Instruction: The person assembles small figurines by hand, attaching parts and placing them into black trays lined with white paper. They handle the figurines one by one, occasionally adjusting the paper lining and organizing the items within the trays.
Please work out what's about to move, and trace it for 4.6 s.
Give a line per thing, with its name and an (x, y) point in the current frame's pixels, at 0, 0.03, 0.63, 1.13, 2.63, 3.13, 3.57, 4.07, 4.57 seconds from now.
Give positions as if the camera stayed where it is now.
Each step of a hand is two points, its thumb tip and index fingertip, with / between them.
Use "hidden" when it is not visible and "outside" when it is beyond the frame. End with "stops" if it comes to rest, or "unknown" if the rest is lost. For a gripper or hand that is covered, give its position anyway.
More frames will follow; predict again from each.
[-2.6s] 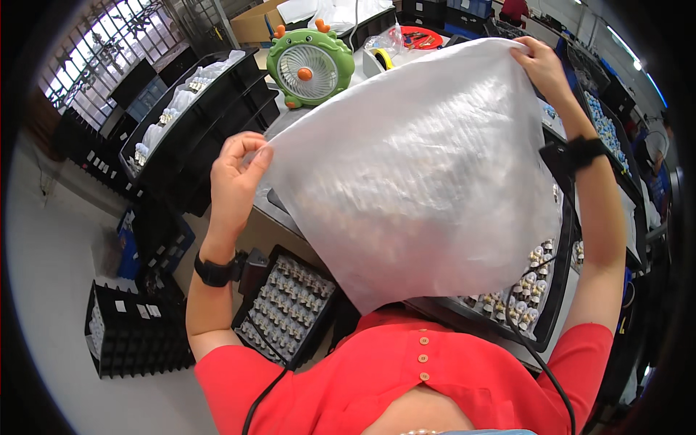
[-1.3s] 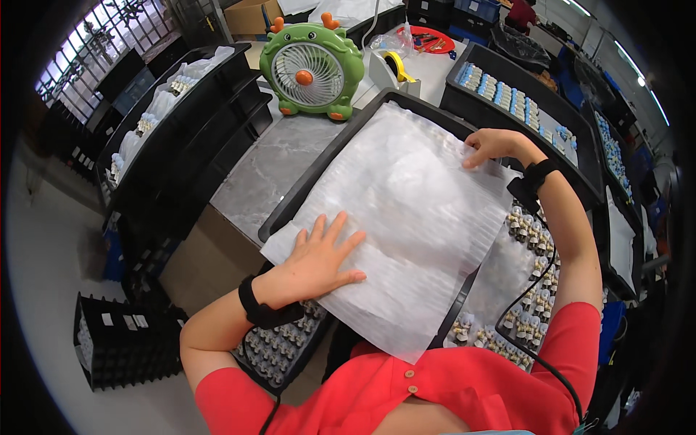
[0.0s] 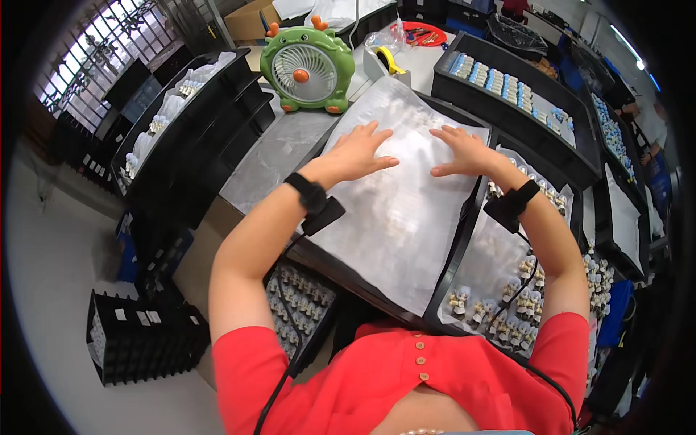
translucent white liner sheet: (400, 196) (400, 194) (398, 199) (398, 199) (390, 203) (389, 205) (392, 191) (393, 186) (385, 182)
left hand: (392, 165)/(389, 133) (396, 160)/(392, 129) (402, 157)/(392, 115) unknown
right hand: (436, 178)/(433, 132) (436, 174)/(435, 130) (458, 136)/(461, 121) (470, 144)/(473, 134) (443, 149)/(444, 151) (461, 125)/(460, 124) (464, 103)/(468, 93) (385, 216)/(377, 196) (424, 166)/(435, 151)

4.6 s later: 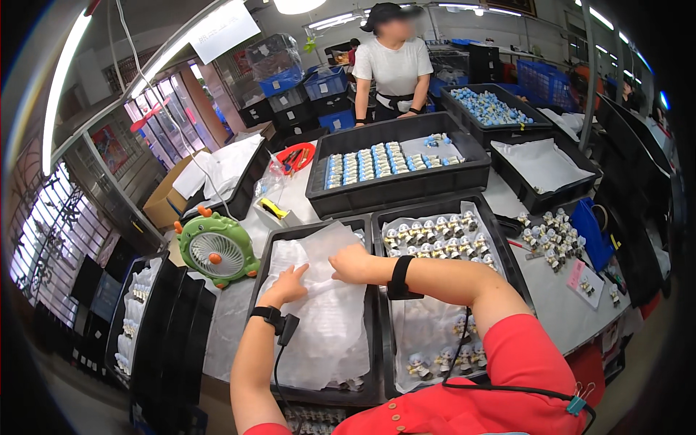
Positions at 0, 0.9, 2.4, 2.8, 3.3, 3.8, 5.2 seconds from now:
translucent white liner sheet: (318, 310) (320, 309) (320, 306) (319, 306) (318, 302) (318, 310) (310, 324)
left hand: (304, 291)/(306, 265) (295, 304)/(282, 281) (284, 297)/(277, 281) (282, 295)/(275, 281) (281, 294)/(275, 281) (290, 297)/(282, 279) (274, 326)/(266, 303)
right hand: (336, 282)/(339, 264) (342, 273)/(332, 255) (342, 269)/(341, 258) (342, 269)/(342, 259) (342, 268)/(344, 260) (341, 266)/(343, 260) (369, 364)/(348, 343)

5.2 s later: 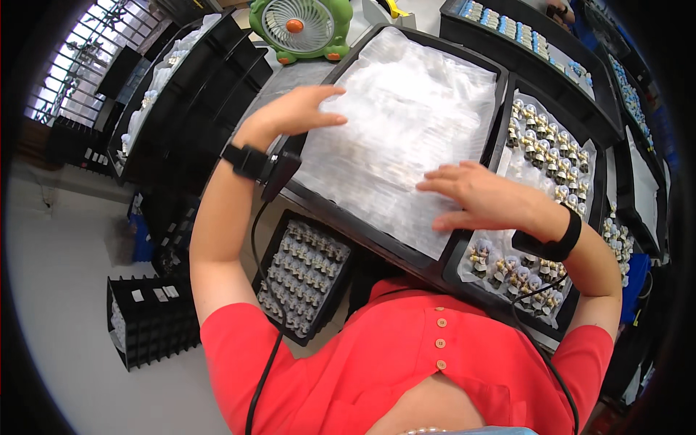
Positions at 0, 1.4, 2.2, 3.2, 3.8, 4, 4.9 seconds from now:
translucent white liner sheet: (397, 136) (433, 131) hidden (657, 273) stops
left hand: (342, 120)/(340, 91) (434, 106)/(451, 84) (396, 167)/(409, 151) (379, 178)/(381, 166) (357, 175)/(356, 168) (368, 180)/(364, 168) (349, 177)/(351, 171)
right hand: (439, 224)/(426, 184) (403, 137)/(424, 58) (659, 254)/(668, 256) (653, 227)/(660, 228) (618, 192)/(621, 189) (615, 192)/(618, 188) (621, 184)/(619, 183)

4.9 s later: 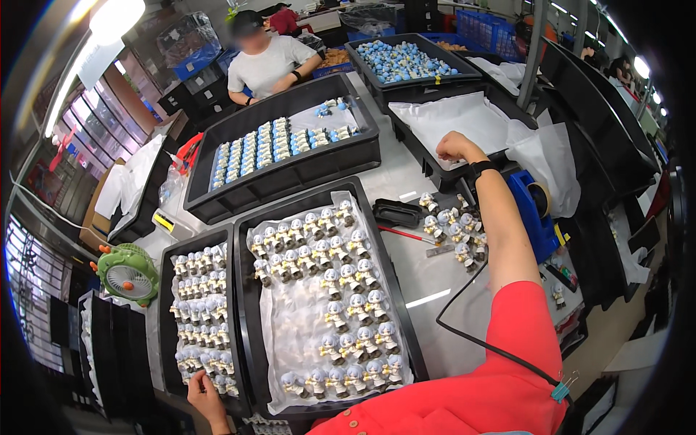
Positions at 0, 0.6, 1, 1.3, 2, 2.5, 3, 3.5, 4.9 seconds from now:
opaque white paper sheet: (451, 124) (451, 124) (451, 124) (451, 124) (451, 123) (455, 122) (451, 125) (452, 125) (401, 123)
right hand: (437, 154)/(436, 155) (445, 166)/(446, 160) (446, 166)/(452, 163) (442, 173)/(445, 168) (445, 159)/(448, 160) (436, 162)/(441, 163) (451, 148)/(455, 151) (452, 143)/(452, 145) (391, 108)/(383, 104)

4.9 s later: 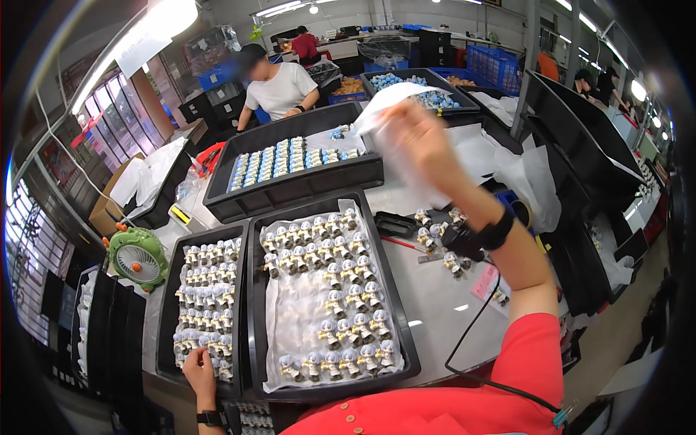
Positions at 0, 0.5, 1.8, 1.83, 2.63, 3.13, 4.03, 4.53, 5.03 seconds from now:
opaque white paper sheet: (400, 136) (326, 295) (308, 345) (307, 346) (212, 354) (211, 325) (226, 325) stops
left hand: (205, 352)/(204, 350) (272, 344)/(252, 307) (263, 354)/(270, 333) (260, 356)/(267, 335) (158, 364)/(171, 353) (181, 355)/(171, 342) (217, 278)/(206, 264) stops
right hand: (394, 125)/(389, 122) (308, 392)/(301, 392) (306, 240)/(312, 223) (307, 238)/(313, 223) (246, 267)/(233, 228) (222, 245)/(224, 237) (217, 251)/(207, 225) (235, 288)/(237, 264) (234, 285)/(238, 259)

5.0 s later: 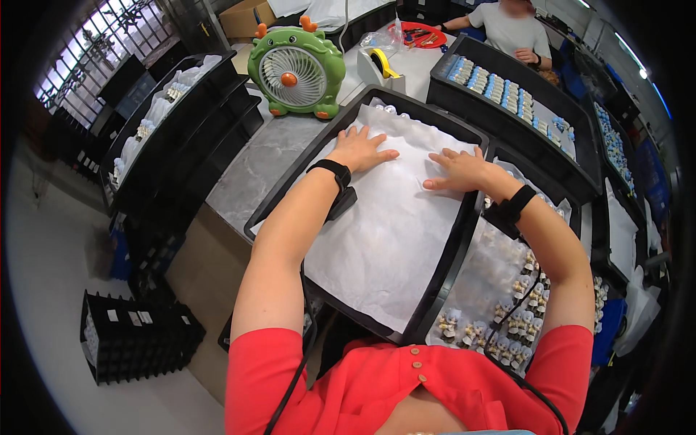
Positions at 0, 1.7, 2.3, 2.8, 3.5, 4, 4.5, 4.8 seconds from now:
opaque white paper sheet: (375, 223) (366, 195) stops
white-haired figurine with gold trim: hidden (496, 196) (495, 219) (492, 219) (500, 221) stops
left hand: (396, 156)/(383, 136) (484, 224)/(488, 208) (484, 231)/(482, 186) (480, 236)/(476, 193) (476, 218)/(475, 199) (479, 217)/(486, 208) (473, 206)/(484, 199) (472, 207)/(484, 199)
right hand: (425, 187)/(433, 158) (486, 211)/(493, 178) (484, 246)/(492, 195) (475, 247)/(483, 200) (481, 244)/(497, 198) (474, 249)/(505, 189) (475, 252)/(496, 185) (476, 251)/(496, 189)

